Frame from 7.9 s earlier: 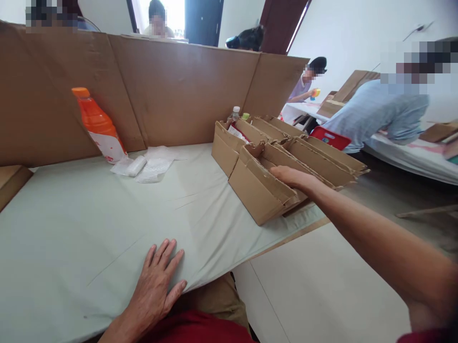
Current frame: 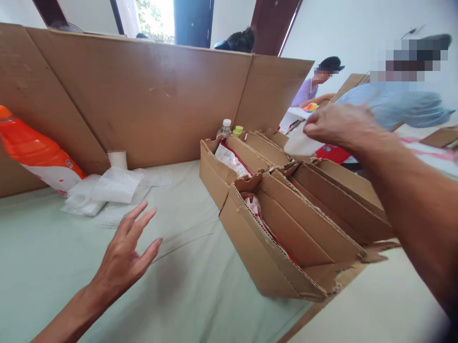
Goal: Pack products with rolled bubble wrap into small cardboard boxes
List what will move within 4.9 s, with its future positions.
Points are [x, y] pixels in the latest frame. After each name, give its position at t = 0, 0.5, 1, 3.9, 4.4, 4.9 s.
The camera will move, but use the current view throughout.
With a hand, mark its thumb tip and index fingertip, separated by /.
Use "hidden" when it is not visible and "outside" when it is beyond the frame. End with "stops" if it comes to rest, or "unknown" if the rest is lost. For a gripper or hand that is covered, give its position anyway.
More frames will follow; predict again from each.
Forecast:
smartphone in red case: hidden hidden hidden hidden outside [62, 267]
small bubble wrap roll: hidden [152, 213] [110, 191] [83, 167] stops
left hand: [157, 236]/[156, 209] [145, 223]/[148, 207] [116, 205]/[108, 191] unknown

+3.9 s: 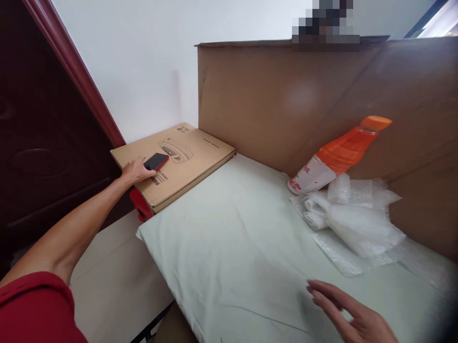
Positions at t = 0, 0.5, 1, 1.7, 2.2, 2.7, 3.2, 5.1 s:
smartphone in red case: [156, 162] [316, 283] outside outside outside outside outside [156, 181]
left hand: [156, 173]/[147, 159] [267, 267]/[253, 226] [312, 269]/[300, 261] [299, 266]/[291, 254] [297, 266]/[291, 254] [298, 268]/[291, 254] [297, 268]/[292, 256] [156, 171]/[151, 169]
right hand: [310, 293]/[306, 287] [276, 262]/[264, 246] [338, 305]/[317, 277] [333, 301]/[320, 275] [335, 305]/[320, 276] [336, 306]/[320, 277] [341, 310]/[320, 278] [339, 299]/[320, 279]

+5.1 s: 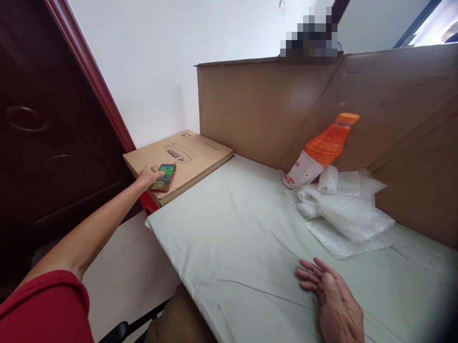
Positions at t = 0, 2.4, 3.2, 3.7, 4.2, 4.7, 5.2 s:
smartphone in red case: [164, 177] hidden [191, 185] hidden hidden hidden hidden
long bubble wrap strip: [352, 217] [352, 217] [352, 217] [352, 217] [391, 222] [428, 318] [428, 318]
flat bubble wrap sheet: [342, 244] [342, 244] [342, 244] [342, 244] outside hidden hidden
left hand: [164, 168]/[160, 167] [263, 310]/[269, 267] [265, 294]/[258, 272] unknown

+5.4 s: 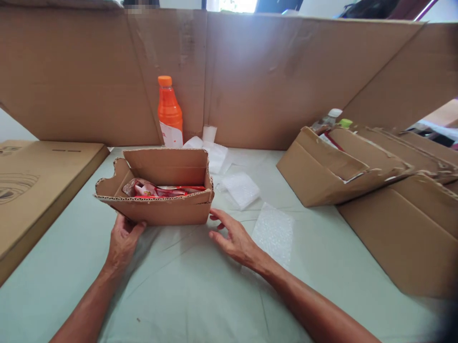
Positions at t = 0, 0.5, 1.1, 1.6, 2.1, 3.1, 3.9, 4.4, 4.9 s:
small cardboard box with red snack packets: [247, 224] [199, 225] hidden hidden hidden hidden hidden hidden hidden
long bubble wrap strip: [241, 189] [241, 184] [236, 194] [236, 194] [236, 194] [242, 195] [244, 258] [241, 254] [245, 252]
flat bubble wrap sheet: [273, 238] [273, 238] [273, 238] [273, 238] [273, 238] [290, 240] [255, 182] stops
left hand: [148, 218]/[138, 210] [147, 220]/[139, 207] [146, 222]/[137, 208] [147, 223]/[138, 208] [143, 224]/[132, 213] [234, 222]/[242, 218] [224, 317]/[236, 326] [226, 273]/[238, 264] [230, 293]/[241, 272]
right hand: [214, 231]/[207, 209] [248, 191]/[249, 179] [264, 178]/[261, 177] [223, 236]/[219, 215] [254, 234]/[245, 223] [307, 228]/[298, 226] [250, 216]/[238, 209] [285, 267]/[273, 254] [256, 293]/[241, 285]

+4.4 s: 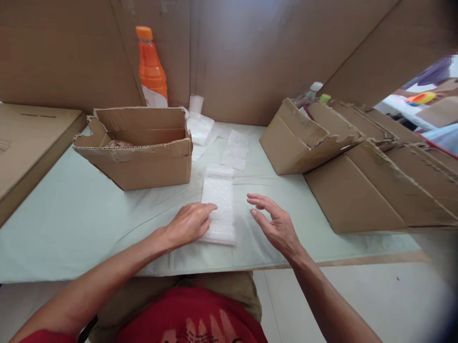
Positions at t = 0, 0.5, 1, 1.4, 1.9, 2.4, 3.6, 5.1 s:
long bubble wrap strip: [218, 205] [220, 201] [213, 203] [212, 212] [209, 224] [203, 230] [154, 139] [187, 170]
left hand: [205, 220]/[216, 214] [207, 231]/[217, 216] [204, 229]/[211, 219] [201, 226]/[207, 215] [196, 227]/[199, 217] [199, 231]/[189, 204] [113, 178]/[105, 158] [161, 233]/[129, 188]
right hand: [251, 210]/[243, 203] [228, 232]/[217, 227] [227, 236]/[218, 231] [225, 242]/[218, 232] [221, 246]/[215, 235] [215, 239]/[213, 219] [164, 136]/[164, 141] [211, 197]/[213, 190]

